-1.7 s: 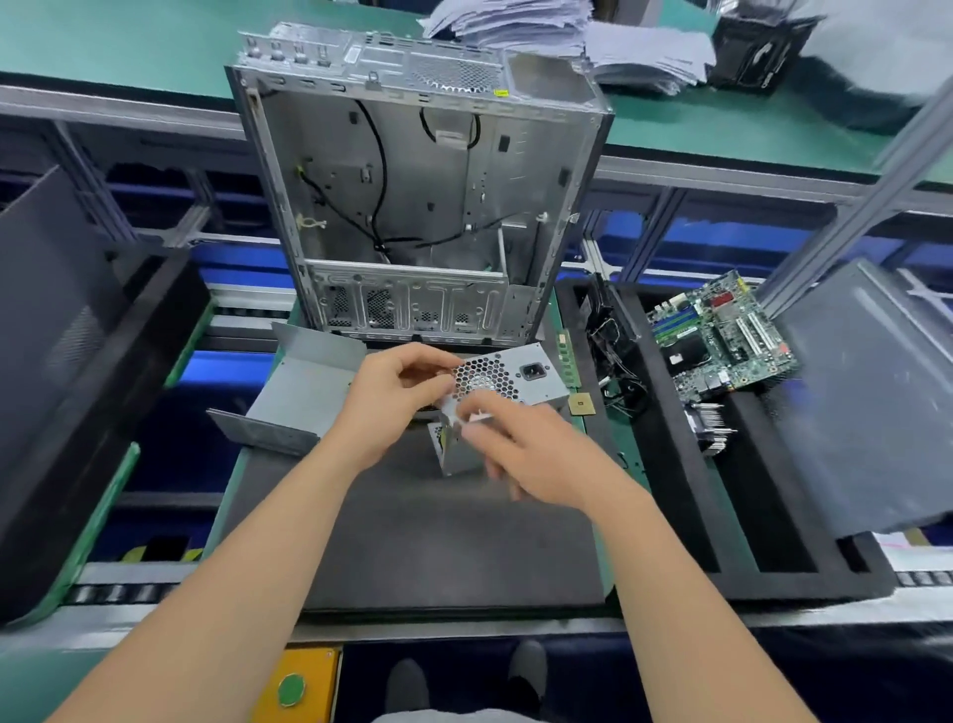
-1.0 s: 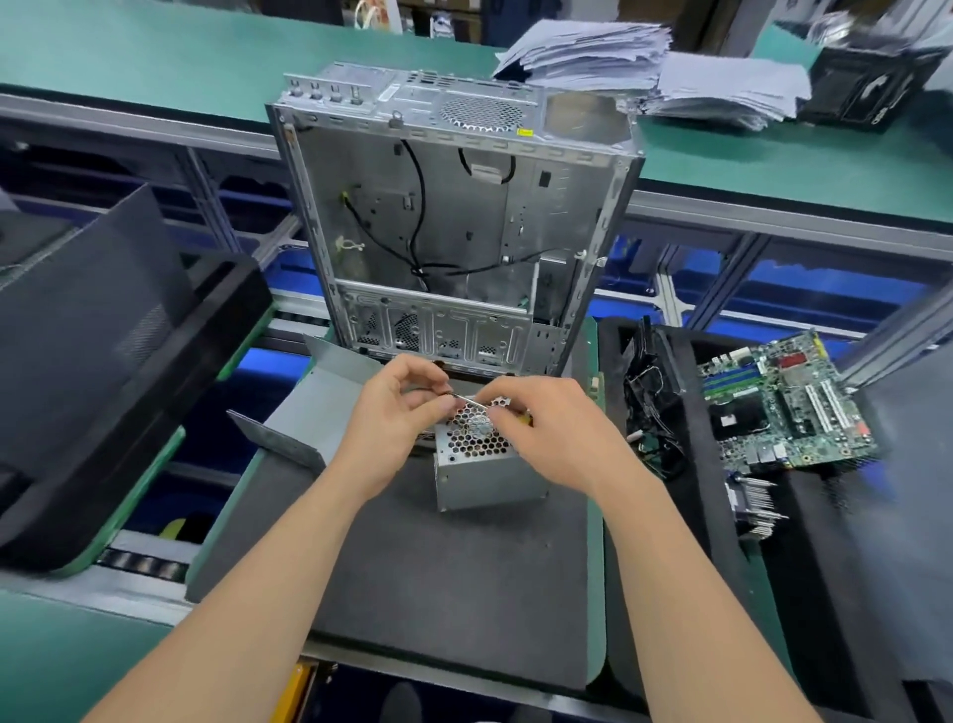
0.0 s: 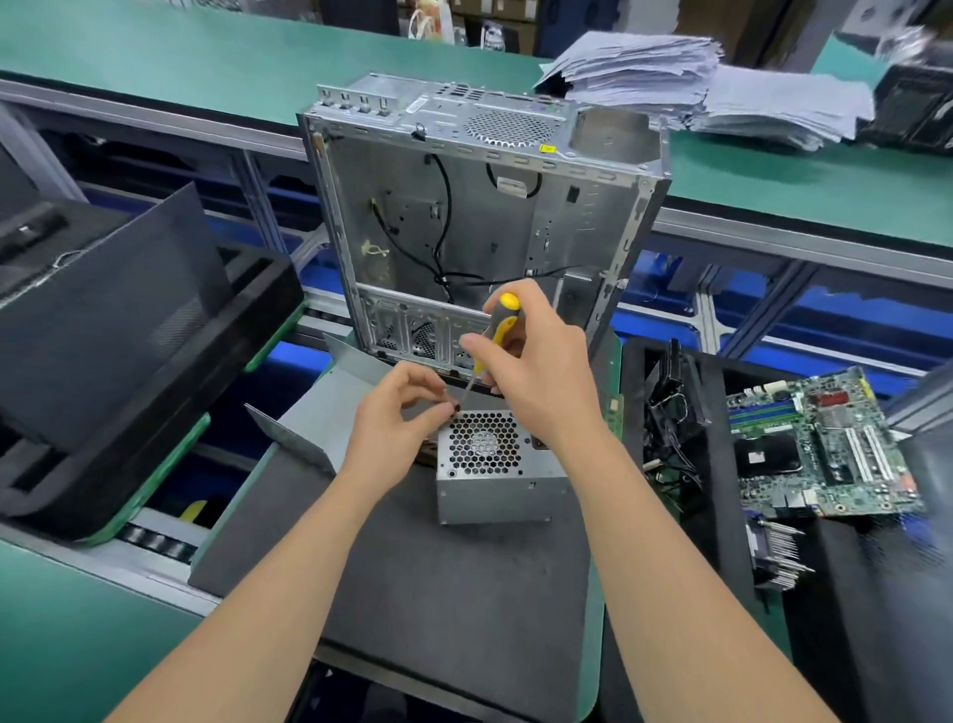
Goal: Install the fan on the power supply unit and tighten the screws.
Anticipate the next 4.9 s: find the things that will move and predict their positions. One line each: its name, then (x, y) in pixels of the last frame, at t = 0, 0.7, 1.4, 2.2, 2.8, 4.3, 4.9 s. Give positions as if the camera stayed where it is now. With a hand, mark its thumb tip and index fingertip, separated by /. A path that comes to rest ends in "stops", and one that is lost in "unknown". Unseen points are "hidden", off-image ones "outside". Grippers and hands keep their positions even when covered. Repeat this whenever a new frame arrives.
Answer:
yellow and black screwdriver: (494, 340) (472, 337) (458, 340) (460, 339) (449, 350) (448, 350) (466, 339)
left hand: (451, 406)/(440, 388) (421, 410)/(442, 385) (448, 414)/(454, 398) (448, 424)/(453, 402) stops
right hand: (465, 333)/(492, 313) (445, 338)/(465, 312) (452, 356)/(434, 317) (434, 331)/(470, 333) (448, 350)/(437, 338) (450, 360)/(414, 337) (422, 330)/(463, 316)

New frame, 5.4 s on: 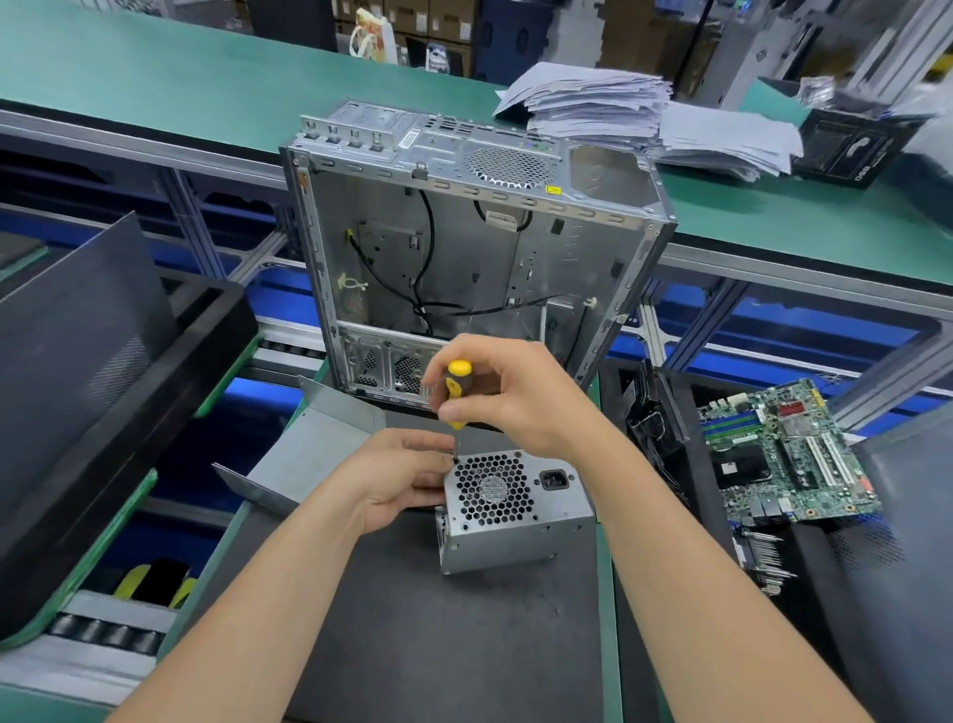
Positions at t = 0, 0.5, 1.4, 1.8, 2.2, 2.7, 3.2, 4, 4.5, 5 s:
yellow and black screwdriver: (459, 397) (468, 386) (465, 400) (464, 391) (461, 393) (470, 392) (507, 454) (504, 629) (499, 621) (499, 621)
left hand: (451, 470)/(457, 451) (452, 469)/(459, 450) (452, 470)/(453, 453) (450, 472)/(452, 450) (451, 470)/(452, 451) (453, 464)/(460, 448) (426, 468)/(443, 461) (450, 604)/(472, 601) (601, 619)/(625, 620) (620, 579)/(638, 579)
right hand: (444, 415)/(436, 388) (450, 384)/(437, 357) (469, 401)/(425, 387) (441, 394)/(444, 374) (439, 398)/(436, 380) (440, 387)/(452, 368) (511, 451)/(523, 444) (503, 631)/(502, 623) (712, 598)/(704, 596) (688, 592)/(675, 597)

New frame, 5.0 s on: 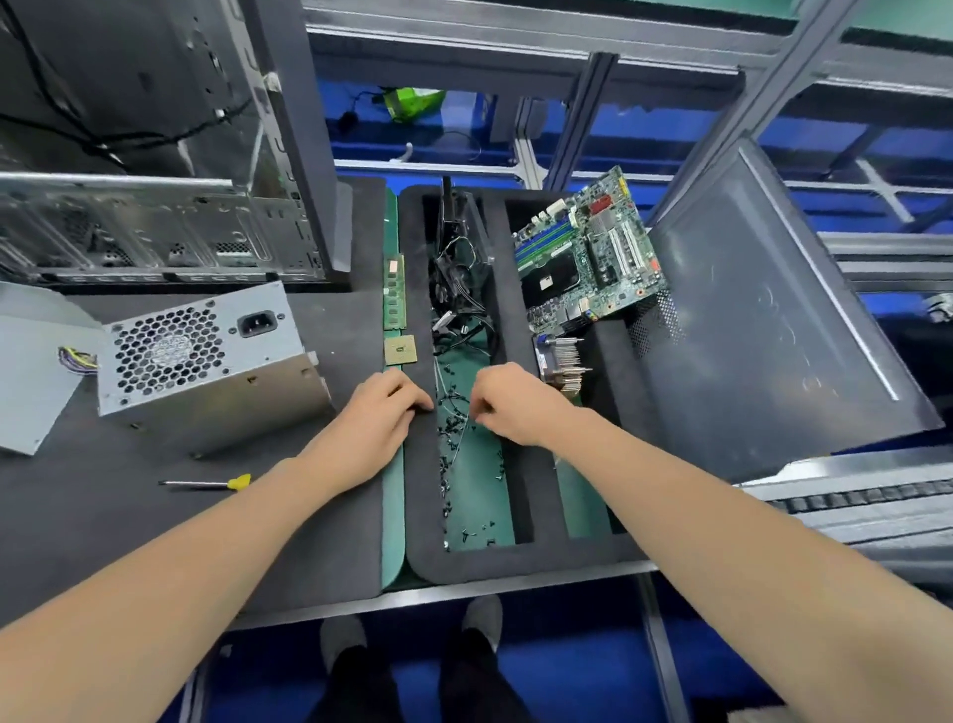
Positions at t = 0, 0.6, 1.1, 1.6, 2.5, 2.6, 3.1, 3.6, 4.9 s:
grey metal power supply unit: (213, 370) (213, 370) (213, 370) (213, 370) (198, 403) (195, 402) (177, 397) (211, 369) (192, 392)
yellow and black screwdriver: (235, 483) (235, 483) (235, 483) (235, 483) (235, 483) (235, 483) (235, 483) (235, 483) (35, 316)
small black screw: hidden hidden hidden hidden hidden hidden hidden (129, 397) (110, 407)
left hand: (404, 414)/(424, 409) (405, 410)/(426, 404) (406, 393)/(428, 385) (48, 349)/(62, 324) (111, 409)/(136, 393) (111, 410)/(123, 397) (122, 410)/(88, 407) (132, 401)/(110, 396) (123, 412)/(88, 410)
right hand: (485, 409)/(477, 416) (483, 432)/(474, 431) (465, 369)/(460, 370) (189, 333)/(181, 327) (122, 380)/(128, 383) (130, 377)/(130, 383) (122, 407)/(133, 385) (176, 483)/(210, 458) outside/(12, 261)

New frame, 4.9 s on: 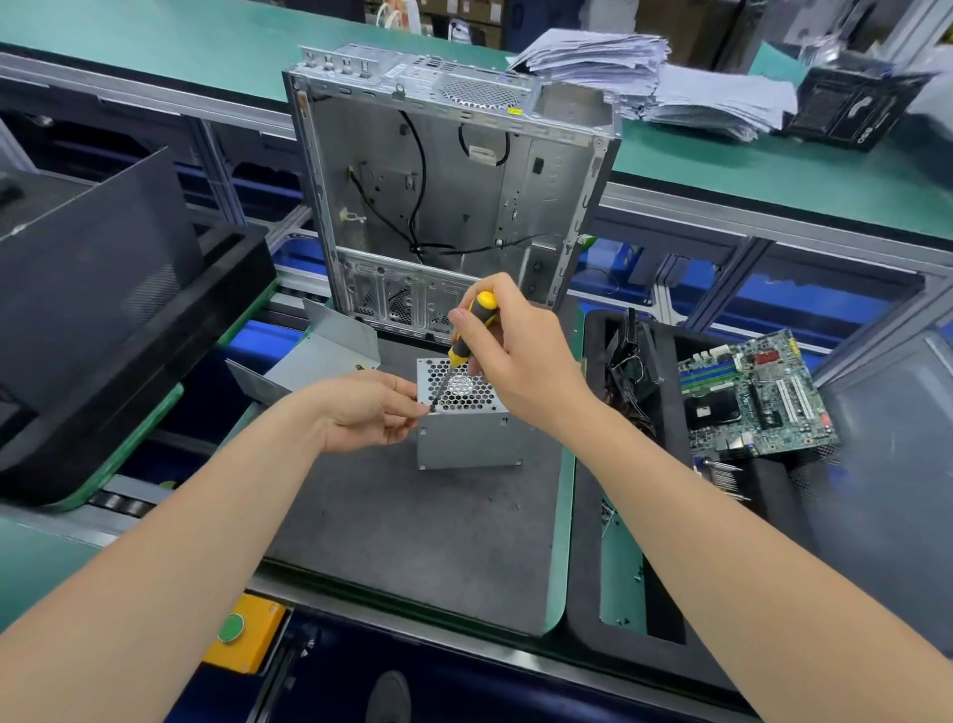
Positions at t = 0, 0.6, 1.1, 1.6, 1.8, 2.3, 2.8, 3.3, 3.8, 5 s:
yellow and black screwdriver: (463, 346) (446, 345) (438, 343) (432, 351) (435, 348) (422, 347) (428, 349) (431, 341) (430, 343) (426, 351)
right hand: (459, 313)/(467, 316) (443, 336)/(432, 321) (416, 312)/(449, 312) (416, 343)/(425, 328) (401, 325)/(451, 321) (410, 343)/(413, 322) (424, 357)/(412, 348) (401, 327)/(445, 316) (409, 352)/(423, 328) (410, 358)/(392, 342)

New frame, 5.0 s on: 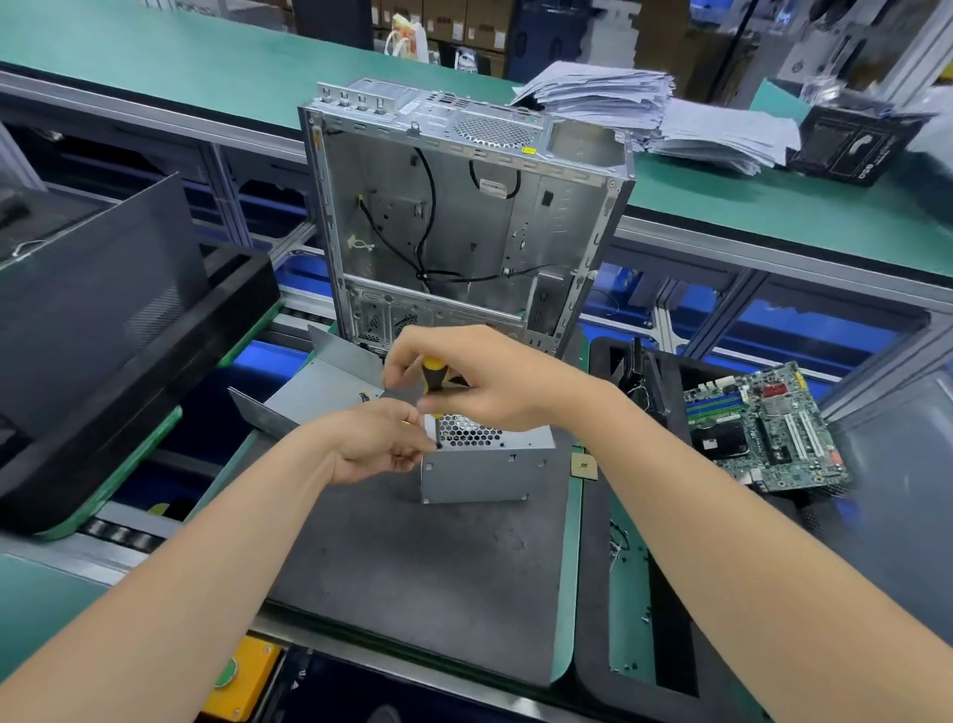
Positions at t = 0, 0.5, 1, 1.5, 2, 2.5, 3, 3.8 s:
yellow and black screwdriver: (436, 391) (445, 382) (444, 385) (432, 386) (440, 383) (457, 497) (469, 536) (460, 531)
left hand: (434, 452)/(422, 435) (434, 452)/(427, 435) (434, 453)/(414, 437) (432, 453)/(412, 439) (429, 451)/(417, 441) (415, 480)/(417, 484) (458, 529)/(468, 520) (571, 518)/(593, 513)
right hand: (421, 398)/(403, 382) (403, 371)/(429, 364) (439, 387)/(421, 380) (425, 392)/(403, 370) (448, 382)/(428, 355) (471, 495)/(483, 473) (474, 550)/(484, 542) (661, 542)/(655, 541)

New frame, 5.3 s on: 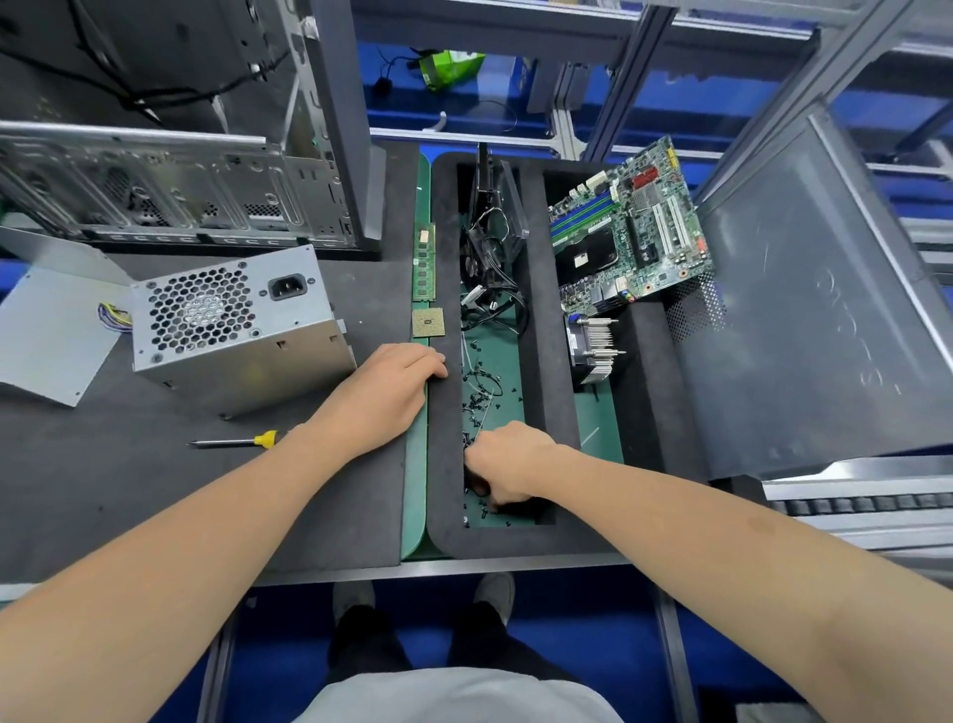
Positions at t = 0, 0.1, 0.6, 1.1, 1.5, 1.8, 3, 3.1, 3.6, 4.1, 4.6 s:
grey metal power supply unit: (243, 331) (243, 331) (243, 331) (243, 331) (244, 351) (241, 352) (237, 351) (239, 352) (248, 341) (234, 352) (241, 339)
yellow and black screwdriver: (264, 440) (264, 440) (264, 440) (264, 440) (264, 440) (264, 440) (264, 440) (264, 440) (269, 442) (232, 329) (155, 194)
left hand: (407, 381)/(434, 372) (407, 382)/(434, 373) (405, 384)/(433, 375) (237, 252)/(289, 222) (207, 262)/(241, 263) (208, 258)/(242, 259) (241, 309)/(252, 260) (243, 315)/(251, 261) (242, 315)/(250, 258) (262, 275)/(251, 286) (283, 316)/(304, 292)
right hand: (494, 488)/(493, 470) (487, 485)/(491, 469) (473, 460)/(485, 454) (340, 269)/(334, 270) (245, 323)/(244, 327) (246, 322)/(246, 325) (255, 331)/(253, 324) (258, 336)/(259, 316) (313, 455)/(316, 416) (205, 291)/(230, 287) (132, 136)/(159, 132)

